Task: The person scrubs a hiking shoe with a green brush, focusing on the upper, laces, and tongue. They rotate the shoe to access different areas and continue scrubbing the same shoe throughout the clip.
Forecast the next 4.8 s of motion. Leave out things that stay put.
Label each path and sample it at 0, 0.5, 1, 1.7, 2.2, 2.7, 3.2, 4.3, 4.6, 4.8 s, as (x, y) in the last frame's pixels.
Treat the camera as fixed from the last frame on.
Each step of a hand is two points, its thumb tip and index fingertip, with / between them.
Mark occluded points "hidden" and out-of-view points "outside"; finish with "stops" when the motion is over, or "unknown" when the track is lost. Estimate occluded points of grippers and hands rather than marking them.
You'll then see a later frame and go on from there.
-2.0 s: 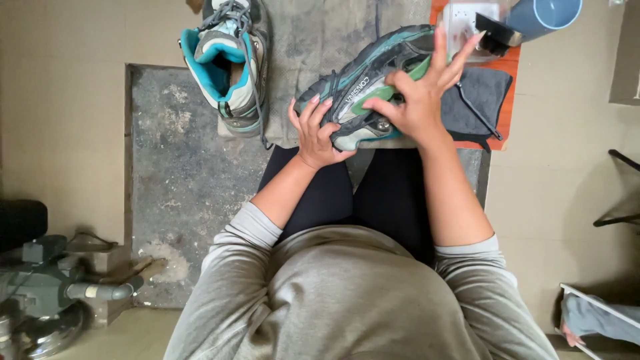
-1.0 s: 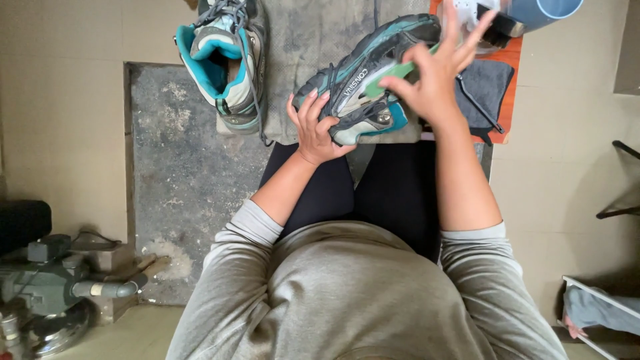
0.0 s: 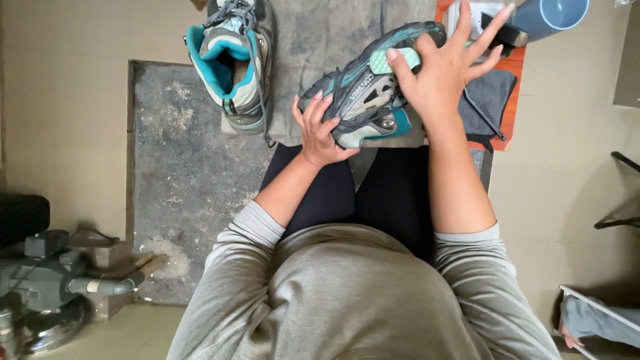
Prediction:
green scrub brush: (405, 59) (351, 107) (407, 48) (404, 55) (396, 68) (370, 93) (413, 73) (379, 110) (461, 85) (463, 113)
left hand: (363, 148)/(338, 117) (366, 143)/(337, 121) (362, 147)/(336, 115) (362, 149)/(337, 115) (367, 145)/(337, 117) (367, 143)/(338, 116) (363, 147)/(341, 109) (367, 145)/(340, 110) (367, 141)/(349, 112) (374, 153)/(372, 112)
right hand: (389, 47)/(417, 62) (348, 115)/(335, 85) (406, 57)/(417, 26) (399, 65)/(409, 35) (394, 80)/(397, 53) (372, 107)/(365, 81) (398, 81)/(394, 62) (368, 126)/(358, 110) (469, 93)/(465, 69) (443, 120)/(451, 106)

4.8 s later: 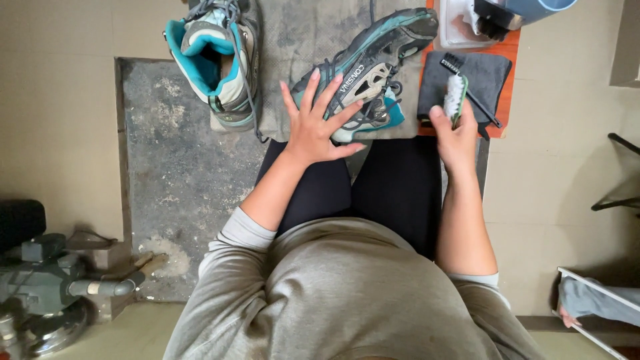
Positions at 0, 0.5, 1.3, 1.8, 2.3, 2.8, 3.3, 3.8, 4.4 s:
grey and teal hiking shoe: (366, 74) (373, 73) (377, 94) (363, 98) (358, 97) (362, 94) (370, 89) (368, 83) (365, 75)
green scrub brush: (456, 100) (415, 108) (424, 56) (401, 61) (441, 98) (448, 69) (443, 33) (444, 38) (455, 34)
left hand: (366, 145)/(362, 102) (351, 78)/(343, 84) (345, 87)/(352, 100) (347, 104)/(338, 70) (390, 117)/(397, 89) (394, 56)/(397, 25) (390, 95)/(391, 0) (381, 35)/(387, 32) (392, 24)/(386, 42)
right hand: (436, 108)/(444, 93) (390, 119)/(400, 122) (449, 52)/(404, 43) (381, 76)/(391, 39) (411, 99)/(417, 88) (420, 61)/(425, 65) (415, 42)/(423, 43) (415, 39)/(423, 42) (423, 34)/(429, 33)

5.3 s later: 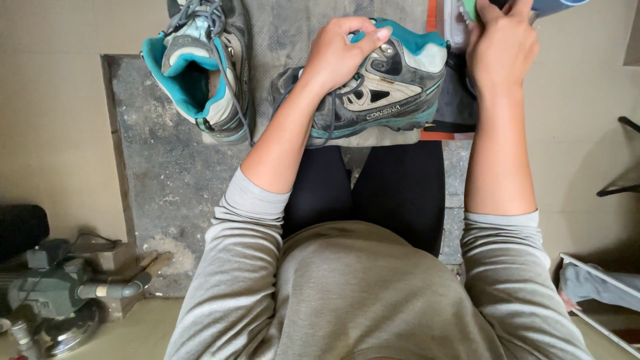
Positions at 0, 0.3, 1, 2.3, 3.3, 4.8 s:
green scrub brush: (470, 10) (473, 8) (501, 12) (394, 56) (381, 94) (403, 82)
right hand: (474, 24)/(480, 9) (484, 18)/(484, 1) (510, 27)/(509, 4) (392, 45)/(432, 62) (375, 93)/(417, 95) (392, 73)/(425, 81)

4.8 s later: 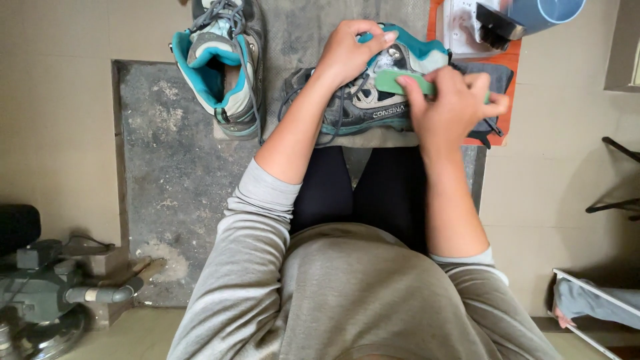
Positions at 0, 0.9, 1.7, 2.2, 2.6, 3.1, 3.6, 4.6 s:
green scrub brush: (408, 84) (413, 56) (432, 77) (422, 98) (403, 107) (433, 87) stops
left hand: (395, 34)/(386, 46) (391, 36)/(383, 50) (396, 35)/(388, 47) (399, 37)/(390, 51) (407, 44)/(383, 53) (406, 45)/(385, 49) (407, 49)/(386, 37) (380, 59)/(354, 58)
right hand: (398, 75)/(429, 83) (416, 48)/(447, 68) (428, 68)/(470, 90) (404, 104)/(446, 110) (390, 105)/(418, 110) (412, 67)/(448, 87) (414, 72)/(449, 84) (416, 80)/(449, 90)

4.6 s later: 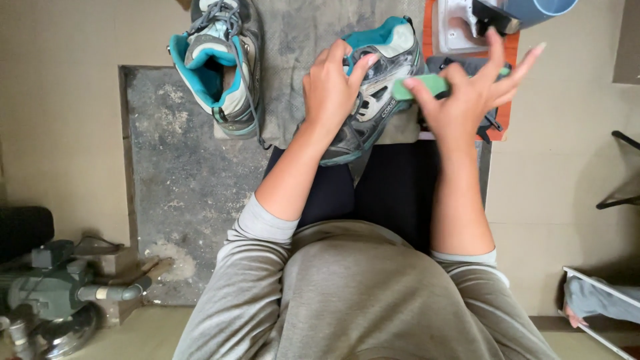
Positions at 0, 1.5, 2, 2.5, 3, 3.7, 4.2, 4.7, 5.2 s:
green scrub brush: (424, 86) (381, 78) (403, 74) (416, 70) (386, 90) (383, 101) (403, 74) (366, 111) (385, 115)
left hand: (373, 58)/(348, 58) (356, 46)/(343, 31) (362, 51)/(348, 31) (361, 51)/(348, 31) (365, 55)/(353, 34) (354, 81)/(371, 62) (342, 85)/(349, 53) (346, 92)/(357, 61) (348, 97)/(362, 70)
right hand: (408, 77)/(442, 87) (359, 74)/(395, 80) (386, 60)/(417, 72) (401, 51)/(430, 66) (372, 77)/(403, 89) (375, 96)/(408, 114) (388, 77)/(408, 45) (361, 121)/(366, 98) (378, 125)/(390, 110)

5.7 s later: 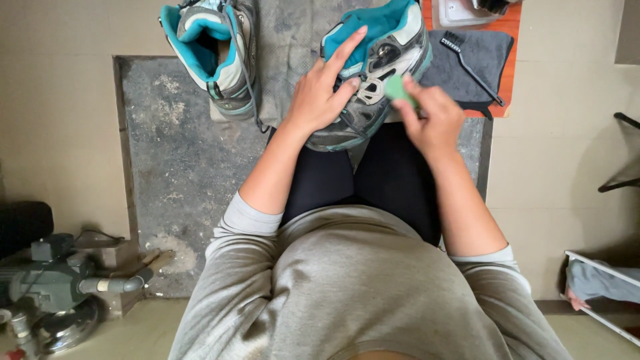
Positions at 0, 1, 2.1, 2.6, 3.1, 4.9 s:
grey and teal hiking shoe: (368, 75) (367, 70) (356, 78) (348, 80) (353, 83) (363, 76)
green scrub brush: (400, 90) (409, 64) (392, 49) (385, 37) (395, 57) hidden
left hand: (352, 81)/(361, 33) (355, 65)/(356, 31) (375, 107)/(361, 67) (370, 81)/(357, 81) (365, 80)/(345, 97) (371, 95)/(366, 97)
right hand: (393, 100)/(405, 79) (404, 74)/(409, 53) (373, 59)/(401, 42) (366, 48)/(394, 22) (372, 64)/(393, 46) unknown

